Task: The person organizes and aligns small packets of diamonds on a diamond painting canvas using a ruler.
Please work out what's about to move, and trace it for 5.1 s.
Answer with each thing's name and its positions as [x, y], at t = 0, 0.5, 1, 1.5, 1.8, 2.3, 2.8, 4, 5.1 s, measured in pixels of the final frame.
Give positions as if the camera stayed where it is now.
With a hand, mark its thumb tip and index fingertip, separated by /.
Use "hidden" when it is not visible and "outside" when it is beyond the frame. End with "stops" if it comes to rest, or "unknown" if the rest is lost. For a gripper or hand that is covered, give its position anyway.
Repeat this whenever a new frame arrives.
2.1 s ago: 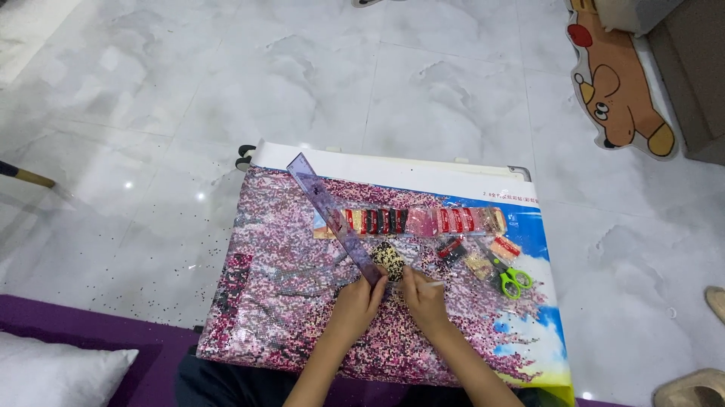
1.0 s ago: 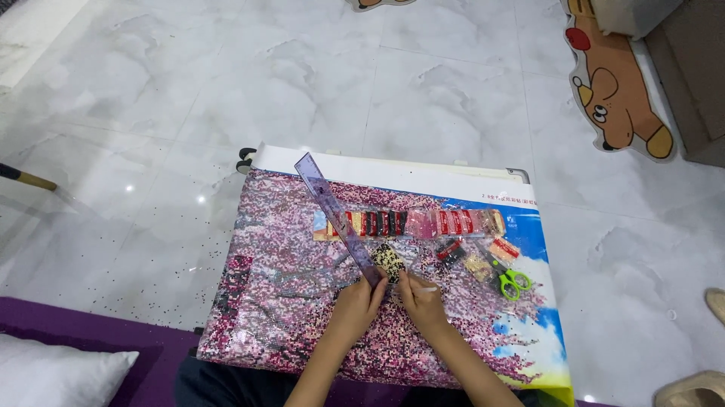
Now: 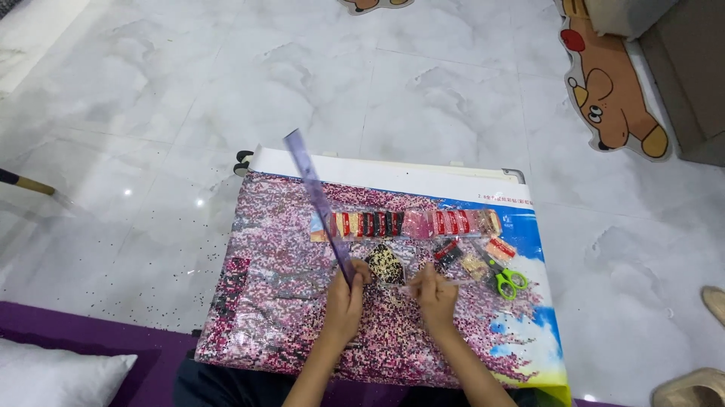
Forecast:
translucent purple ruler: [322, 207] [407, 214] [407, 218] [404, 215] [393, 199] [373, 191] [356, 191] [274, 246] [284, 239]
white diamond painting pen: [440, 278] [454, 270] [455, 268] [462, 256] [459, 252] [454, 244] [447, 236] [418, 288] hidden
small clear tray of black and cream beads: [385, 266] [385, 266] [385, 266] [385, 266] [385, 266] [385, 266] [385, 266] [401, 261] [423, 263]
left hand: [360, 274]/[370, 269] [396, 291]/[368, 270] [398, 292]/[368, 269] [398, 294]/[367, 263] [393, 284]/[364, 260] [406, 260]/[408, 272] [376, 253]/[387, 265] [339, 264]/[349, 259] [358, 269]/[367, 264]
right hand: [425, 265]/[410, 284] [475, 252]/[458, 266] [479, 249]/[462, 267] [490, 244]/[472, 256] [496, 245]/[473, 250] [442, 234]/[428, 214] [458, 224]/[438, 226] [393, 277]/[404, 241] [441, 248]/[432, 263]

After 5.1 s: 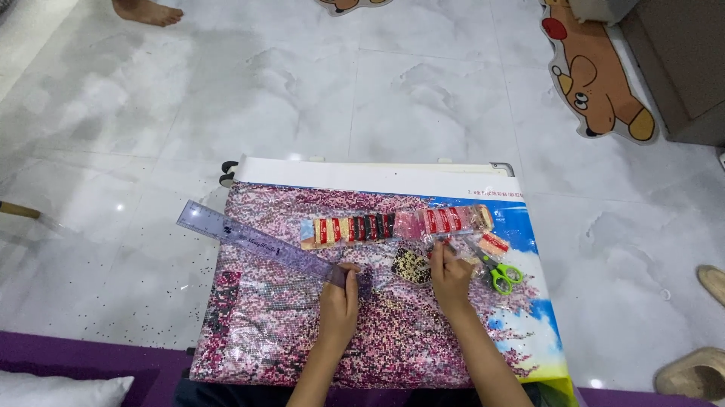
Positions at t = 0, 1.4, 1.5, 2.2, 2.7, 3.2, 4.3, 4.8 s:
translucent purple ruler: [274, 250] [203, 258] [213, 261] [121, 212] [298, 209] [284, 242] stops
white diamond painting pen: hidden [557, 320] [559, 319] [599, 328] [465, 251] [464, 259] [463, 261] [452, 264]
left hand: [351, 276]/[361, 270] [209, 282]/[225, 300] [217, 286]/[233, 304] [210, 252]/[231, 258] [353, 260]/[363, 263] [361, 267]/[363, 257] [362, 272]/[365, 263] [360, 273]/[364, 265]
right hand: [435, 248]/[426, 264] [544, 307]/[553, 310] [544, 305]/[554, 309] [629, 321]/[581, 296] [439, 238]/[435, 249] [435, 248]/[433, 249] [433, 249]/[430, 274] [463, 240]/[453, 260]

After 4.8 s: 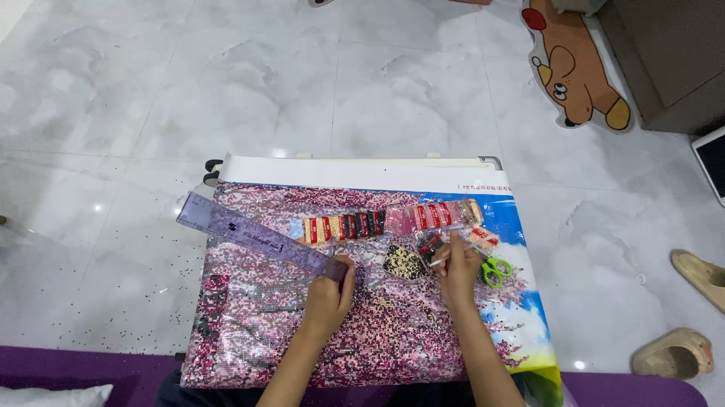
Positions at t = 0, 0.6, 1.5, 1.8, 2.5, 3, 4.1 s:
translucent purple ruler: [267, 241] [309, 225] [320, 226] [322, 226] [318, 225] [320, 224] [324, 225]
white diamond painting pen: [443, 259] [419, 273] [405, 277] [403, 276] [411, 272] [405, 277] [395, 282]
left hand: [350, 272]/[354, 264] [367, 281]/[366, 274] [369, 284]/[364, 288] stops
right hand: [454, 235]/[444, 256] [392, 264]/[395, 292] [384, 267]/[392, 292] [383, 268]/[392, 292] [384, 266]/[389, 289] [380, 270]/[389, 293] [376, 273]/[385, 293]

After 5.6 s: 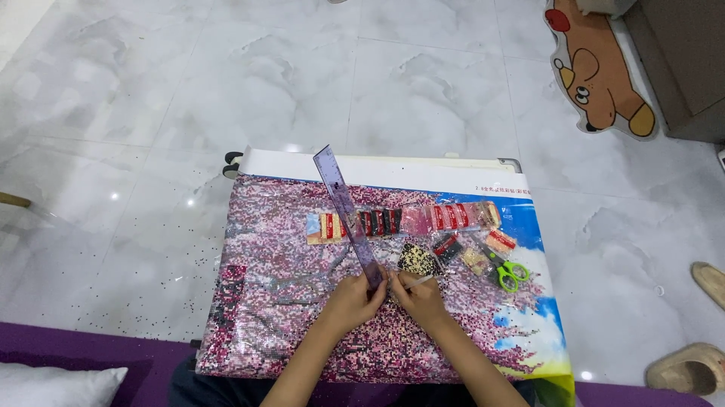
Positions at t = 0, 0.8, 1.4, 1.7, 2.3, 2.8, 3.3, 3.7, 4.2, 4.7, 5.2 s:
translucent purple ruler: [350, 218] [306, 225] [304, 225] [304, 225] [306, 225] [307, 224] [303, 222] [321, 239] stops
white diamond painting pen: [419, 280] [422, 282] [425, 279] [424, 279] [400, 292] [406, 288] [466, 248] [464, 251] [475, 266] [464, 267] [490, 267]
left hand: [383, 288]/[382, 283] [373, 270]/[377, 268] [372, 268]/[375, 267] [372, 268]/[375, 266] [372, 268]/[375, 265] [373, 269]/[374, 264] [369, 265]/[375, 263] [354, 261]/[362, 269] [358, 264]/[364, 269] stops
right hand: [390, 274]/[404, 296] [391, 276]/[404, 296] [395, 271]/[406, 297] [392, 274]/[404, 296] [385, 282]/[395, 296] [385, 279]/[395, 295] [452, 231]/[435, 246] [440, 242]/[430, 255] [457, 237]/[443, 232] [438, 255]/[437, 246] [478, 237]/[482, 226]

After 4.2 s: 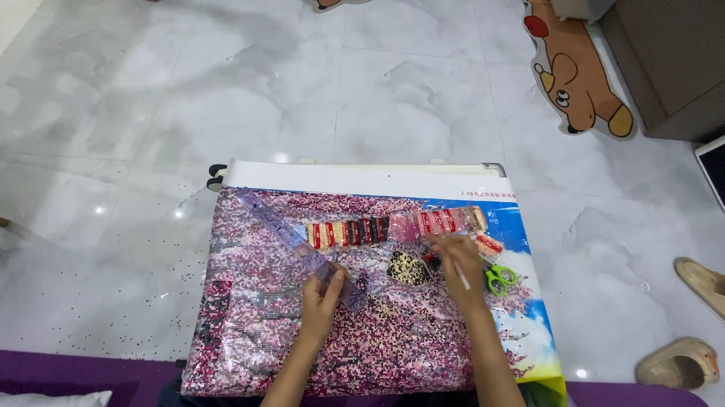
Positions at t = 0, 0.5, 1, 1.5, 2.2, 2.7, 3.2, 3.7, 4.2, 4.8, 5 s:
translucent purple ruler: [300, 249] [300, 248] [300, 247] [294, 245] [287, 243] [286, 242] [286, 241] [283, 241] [294, 241] [315, 231] [315, 231]
white diamond painting pen: [459, 271] [448, 272] [474, 272] [475, 254] [452, 260] [449, 259] [437, 265] [431, 265] [417, 276] [404, 287] [403, 287]
left hand: [341, 274]/[348, 279] [342, 274]/[350, 279] [342, 275]/[350, 279] [344, 274]/[352, 278] [346, 275]/[352, 276] [348, 275]/[352, 276] [348, 276]/[352, 277] [348, 274]/[352, 277] [358, 282]/[362, 275] [364, 289]/[360, 287] [364, 289]/[362, 283]
right hand: [440, 243]/[426, 238] [422, 261]/[421, 252] [461, 243]/[464, 231] [454, 239]/[439, 240] [420, 253]/[417, 259] [421, 252]/[416, 263] [416, 254]/[418, 273] [445, 243]/[430, 260] [391, 270]/[383, 286] [383, 278]/[381, 297] [381, 279]/[380, 299]

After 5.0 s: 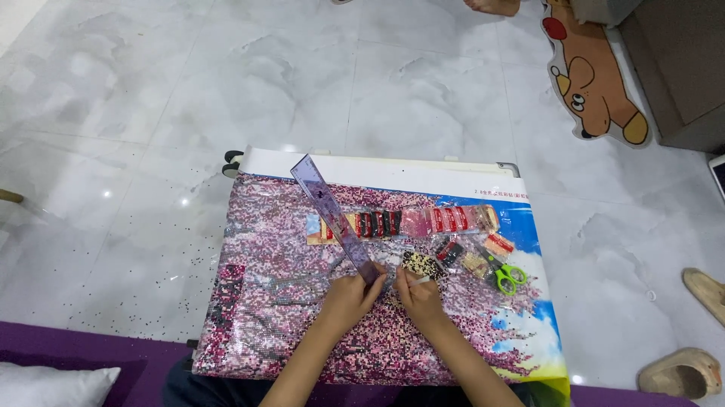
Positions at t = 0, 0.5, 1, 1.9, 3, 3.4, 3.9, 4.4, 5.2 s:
white diamond painting pen: [419, 280] [423, 281] [412, 283] hidden [474, 252] [463, 254] [464, 255] [464, 255] [437, 284]
right hand: [398, 271]/[395, 291] [401, 273]/[396, 288] [394, 273]/[396, 290] [440, 254]/[422, 268] [453, 241]/[440, 257] [437, 246]/[433, 262] [437, 247]/[432, 254] [440, 248]/[435, 256] [410, 276]/[406, 287]

